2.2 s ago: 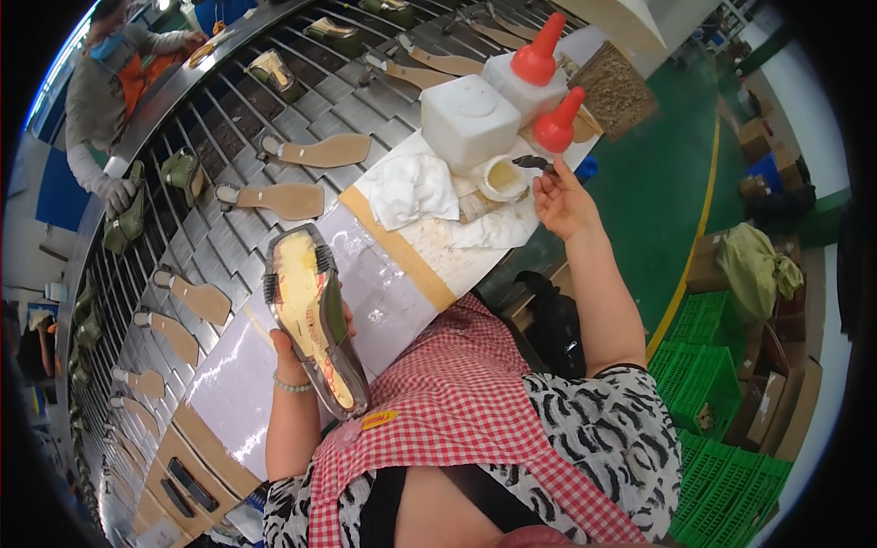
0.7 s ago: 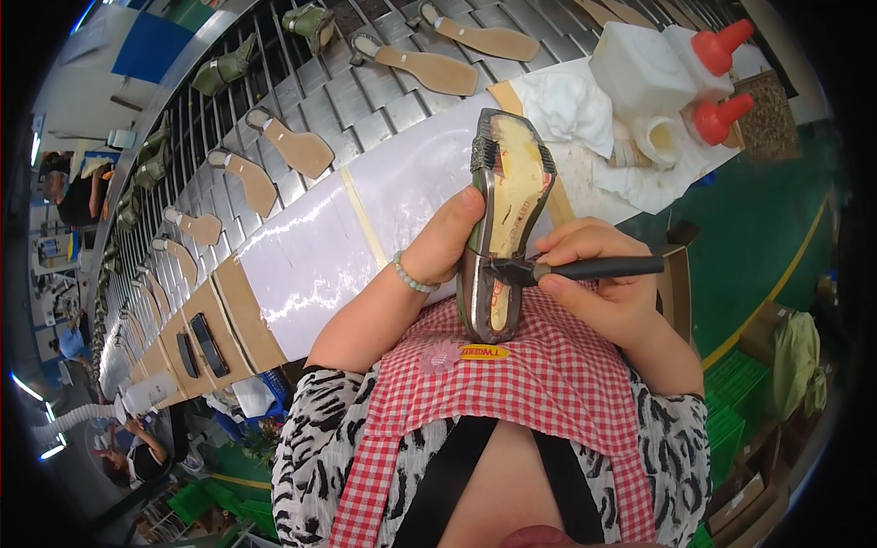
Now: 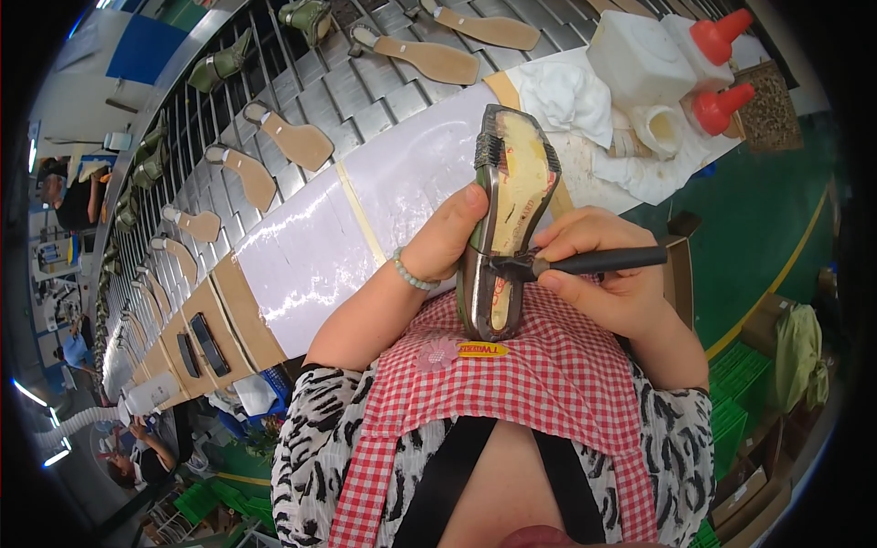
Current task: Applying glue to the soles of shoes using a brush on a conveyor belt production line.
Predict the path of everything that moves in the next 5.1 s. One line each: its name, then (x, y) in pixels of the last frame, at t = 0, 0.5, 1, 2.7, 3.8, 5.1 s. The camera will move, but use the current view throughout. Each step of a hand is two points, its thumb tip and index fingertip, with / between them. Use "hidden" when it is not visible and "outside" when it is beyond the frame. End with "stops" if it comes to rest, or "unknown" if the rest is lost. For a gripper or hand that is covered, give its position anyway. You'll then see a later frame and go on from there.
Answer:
black glue brush: (582, 262) (621, 244) (589, 219) (610, 210) (625, 191) (639, 130)
green and silver shoe: (506, 222) (443, 187) (433, 256) (445, 269) (410, 251) outside
left hand: (470, 176)/(531, 183) (407, 196)/(446, 143) (486, 286)/(417, 211) (496, 303)/(425, 222) (459, 284)/(392, 196) outside
right hand: (546, 285)/(555, 263) (600, 265)/(608, 233) (558, 222)/(564, 204) (587, 214)/(600, 187) (589, 210)/(601, 190) (593, 157)/(615, 132)

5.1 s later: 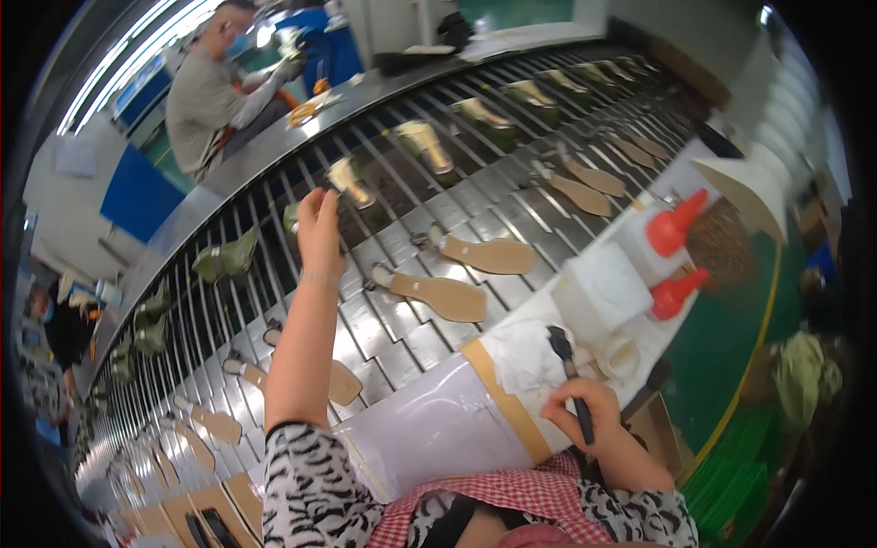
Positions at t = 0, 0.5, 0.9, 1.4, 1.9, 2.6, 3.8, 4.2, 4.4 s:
black glue brush: (573, 384) (568, 379) (602, 410) (568, 411) (563, 378) (654, 356) (638, 344) (659, 367) (579, 480)
green and silver shoe: (293, 219) (293, 219) (293, 219) (293, 219) (319, 216) (336, 427) (376, 456) (435, 485) (452, 488)
left hand: (329, 194)/(321, 190) outside/(530, 492) outside (249, 329)/(214, 301) (350, 249)/(325, 225) (290, 376)/(304, 378) (430, 465)/(385, 422) (463, 484)/(419, 437) (470, 485)/(426, 446)
right hand: (541, 412)/(554, 395) (521, 438)/(547, 345) (541, 475)/(599, 357) (540, 429)/(549, 414) (547, 393)/(543, 373) (641, 363)/(650, 350) (655, 344)/(648, 341) (676, 374)/(664, 370) (578, 488)/(575, 469)

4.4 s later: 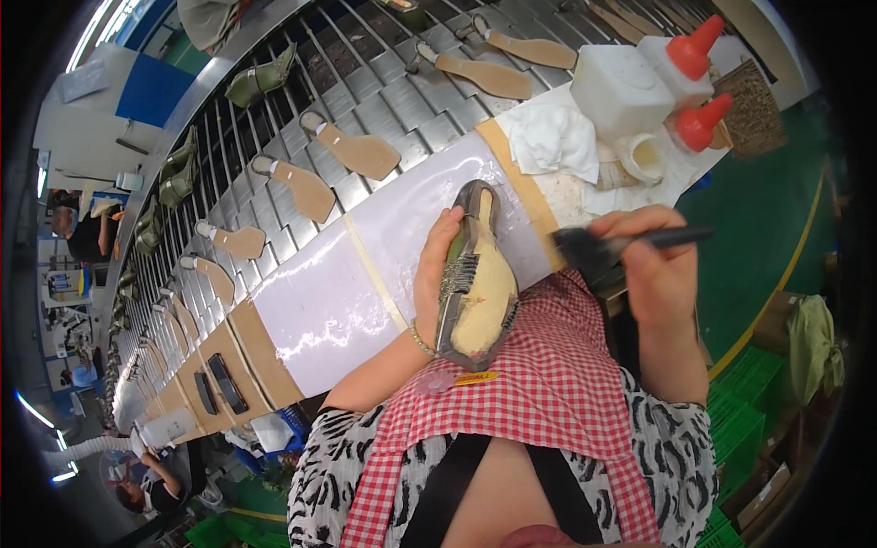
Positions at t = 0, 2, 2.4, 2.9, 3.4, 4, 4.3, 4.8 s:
black glue brush: (630, 242) (586, 243) (554, 255) (547, 309) (568, 305) (662, 163) (682, 175) (672, 176)
green and silver shoe: (476, 278) (413, 236) (470, 271) (473, 277) (481, 277) (415, 263) stops
left hand: (496, 281)/(451, 215) (432, 276)/(430, 223) (470, 319)/(488, 257) (471, 329)/(492, 271) (474, 330)/(498, 269) (397, 277)/(417, 234) (393, 275)/(416, 234) (369, 230)/(422, 225)
right hand: (630, 252)/(625, 227) (580, 252)/(580, 223) (535, 261)/(542, 233) (516, 311)/(528, 294) (546, 315)/(555, 295) (654, 171)/(662, 162) (678, 173)/(680, 168) (688, 179)/(682, 181)

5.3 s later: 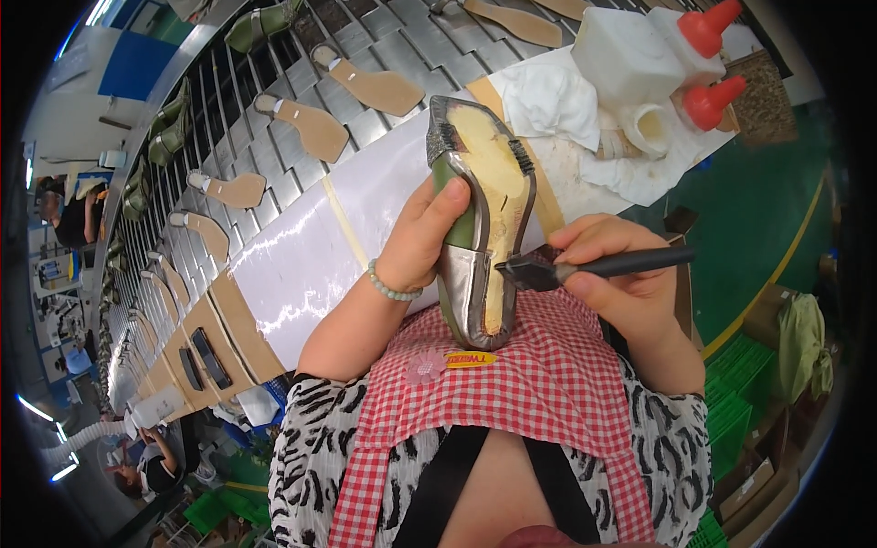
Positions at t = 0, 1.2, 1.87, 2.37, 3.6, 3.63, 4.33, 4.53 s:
black glue brush: (596, 266) (608, 270) (567, 225) (551, 233) (637, 208) (637, 201) (605, 105) (599, 101)
green and silver shoe: (481, 219) (441, 206) (438, 264) (437, 267) (319, 30) (311, 9) outside outside
green and silver shoe: (263, 23) (263, 23) (263, 23) (263, 23) (263, 23) (263, 23) (263, 23) (270, 7)
left hand: (455, 178)/(488, 172) (409, 187)/(435, 160) (476, 295)/(418, 231) (475, 296)/(419, 233) (285, 37)/(298, 24) (286, 17)/(295, 6) outside outside
right hand: (574, 282)/(578, 256) (589, 294)/(596, 266) (545, 229)/(547, 210) (522, 236)/(531, 223) (606, 212)/(612, 193) (608, 207)/(614, 189) (593, 112)/(597, 104) (589, 104)/(598, 100)

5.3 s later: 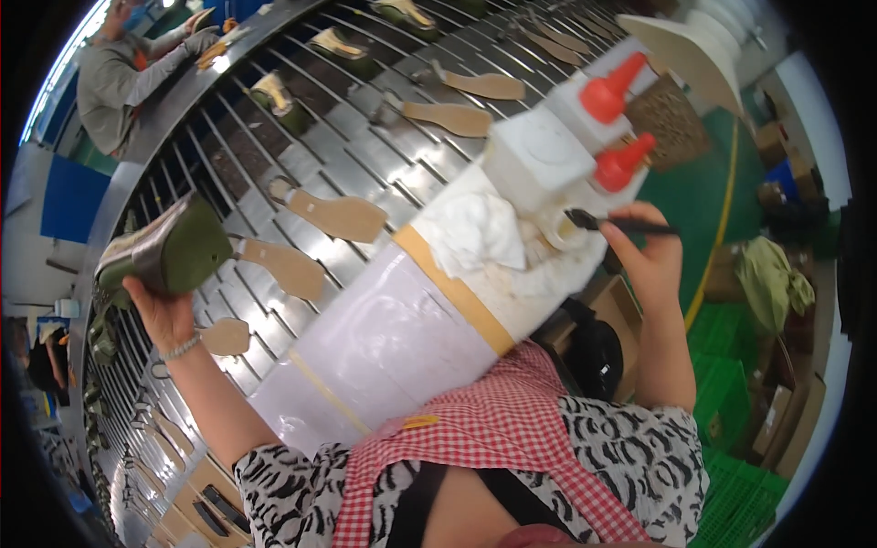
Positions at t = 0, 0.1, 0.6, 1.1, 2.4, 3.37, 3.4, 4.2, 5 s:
black glue brush: (621, 223) (615, 219) (590, 215) (605, 223) (503, 433) (533, 388) (532, 386) (504, 423) (591, 230)
green and silver shoe: (164, 249) (194, 279) (278, 347) (353, 356) (427, 378) (359, 362) (361, 370) (425, 387) (370, 378)
left hand: (125, 285)/(139, 245) (147, 312)/(159, 273) (291, 380)/(266, 336) (411, 358)/(359, 321) (431, 374)/(398, 364) (379, 425)/(374, 338) (356, 439)/(372, 336) (413, 465)/(446, 386) (343, 423)/(384, 359)
right hand: (605, 229)/(616, 215) (605, 227)/(614, 217) (587, 230)/(591, 218) (611, 219)/(604, 216) (477, 441)/(479, 433) (534, 400)/(526, 376) (539, 390)/(529, 367) (476, 442)/(477, 428) (582, 237)/(591, 226)

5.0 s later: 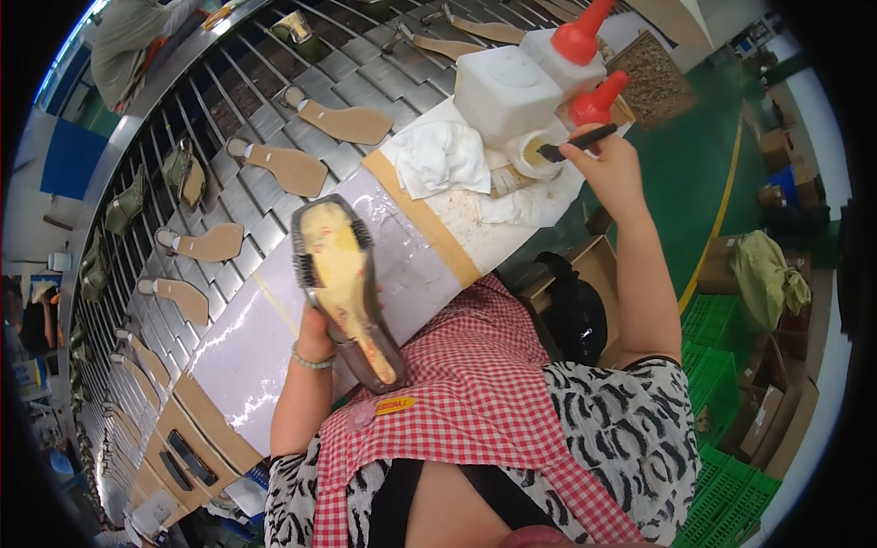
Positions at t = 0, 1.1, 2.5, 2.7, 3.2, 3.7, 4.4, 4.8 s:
black glue brush: (577, 142) (595, 148) (472, 316) (477, 333) (500, 307) (472, 274) (453, 304) (449, 306)
green and silver shoe: (345, 290) (348, 288) (400, 298) (401, 300) (355, 283) (350, 338) stops
left hand: (305, 315)/(360, 264) (283, 268)/(361, 247) (364, 276)/(418, 250) (366, 277)/(417, 256) (312, 289)/(365, 240) (408, 362)/(323, 305) (409, 367)/(317, 321) (405, 362)/(327, 311)
right hand: (568, 148)/(577, 139) (617, 157)/(610, 152) (448, 332)/(451, 312) (451, 343)/(452, 323) (491, 328)/(489, 301) (449, 284)/(451, 266) (427, 313)/(431, 301) (425, 313)/(431, 299)

